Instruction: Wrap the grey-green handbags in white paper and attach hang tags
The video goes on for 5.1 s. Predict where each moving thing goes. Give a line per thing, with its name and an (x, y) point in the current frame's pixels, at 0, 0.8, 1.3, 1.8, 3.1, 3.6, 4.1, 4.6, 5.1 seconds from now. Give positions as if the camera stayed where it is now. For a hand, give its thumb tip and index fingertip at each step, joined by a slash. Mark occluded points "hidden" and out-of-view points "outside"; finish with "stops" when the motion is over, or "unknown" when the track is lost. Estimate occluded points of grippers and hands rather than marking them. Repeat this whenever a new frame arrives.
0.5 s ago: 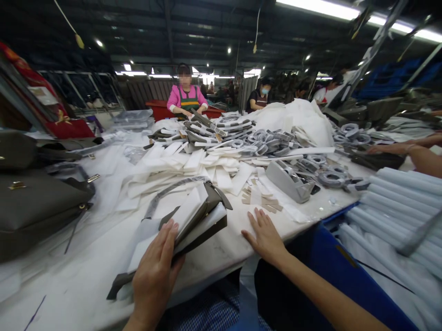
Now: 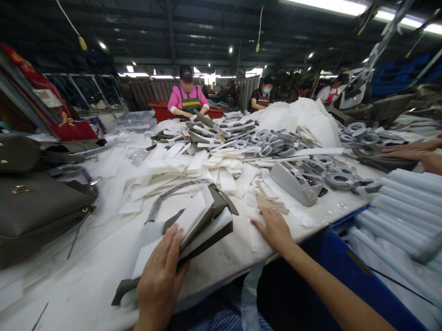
grey-green handbag with white foam padding: (186, 228) (177, 224) (177, 226) (189, 234) (184, 237) (190, 238) (195, 238) (194, 237) (195, 234)
translucent white paper strip: (257, 244) (258, 240) (250, 252) (227, 187) hidden hidden (206, 198) (209, 199) (209, 202)
left hand: (180, 255)/(179, 232) (174, 252)/(163, 232) (173, 253)/(162, 233) (183, 261)/(196, 239) (206, 273)/(216, 249) unknown
right hand: (255, 219)/(257, 211) (252, 211)/(255, 207) (236, 219)/(237, 221) (220, 195)/(218, 193) unknown

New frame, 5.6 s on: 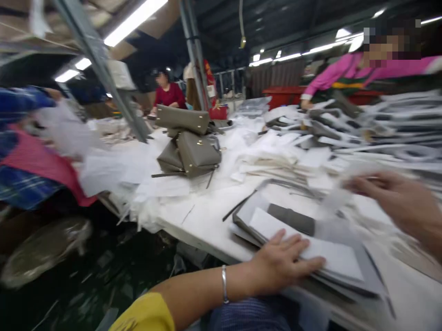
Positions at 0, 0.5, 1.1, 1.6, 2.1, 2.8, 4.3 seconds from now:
grey-green handbag with white foam padding: (304, 239) (285, 230) (289, 229) (288, 231) (286, 229) (286, 227) (294, 232)
translucent white paper strip: (328, 216) (339, 266) (343, 283) (327, 282) (324, 273) (334, 256) (337, 304)
left hand: (305, 275)/(322, 262) (304, 269)/(319, 259) (308, 268)/(326, 254) (308, 271)/(326, 261) (303, 273)/(327, 259) (321, 273)/(333, 264) (319, 273)/(335, 267)
right hand: (346, 174)/(343, 180) (368, 287)/(338, 267) (367, 317)/(338, 292) outside/(336, 310) (340, 282)/(332, 259) (326, 240)/(318, 223) outside/(325, 322)

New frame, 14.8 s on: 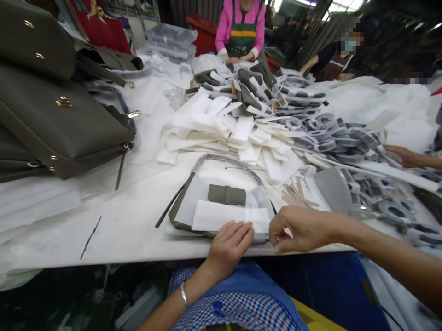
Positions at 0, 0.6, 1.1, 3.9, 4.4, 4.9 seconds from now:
grey-green handbag with white foam padding: (222, 208) (221, 208) (223, 210) hidden (237, 195) (239, 191)
translucent white paper strip: (257, 219) (254, 221) (257, 221) (266, 184) stops
translucent white paper strip: hidden hidden hidden hidden (340, 204) (290, 238)
right hand: (276, 253)/(277, 251) (254, 228)/(258, 223) (247, 217)/(254, 203) (342, 219)/(332, 212) (350, 212)/(336, 210) (280, 241)/(279, 224)

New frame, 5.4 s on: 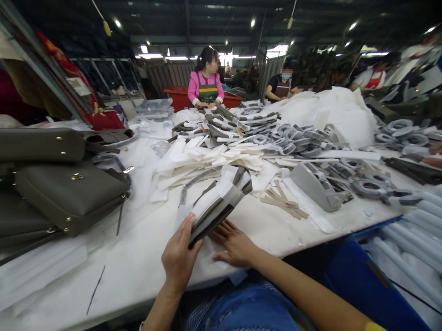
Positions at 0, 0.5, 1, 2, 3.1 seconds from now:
grey-green handbag with white foam padding: (215, 202) (229, 220) (230, 237) (238, 231) (239, 231)
translucent white paper strip: (237, 271) (226, 275) (206, 210) (217, 247) (221, 242)
left hand: (196, 233)/(192, 215) (217, 251)/(223, 237) (229, 272)/(238, 257) (226, 271)/(231, 255) (220, 270)/(228, 255)
right hand: (213, 260)/(208, 231) (231, 244)/(221, 240) (200, 200)/(203, 201) (223, 248)/(213, 252) (219, 230)/(213, 219)

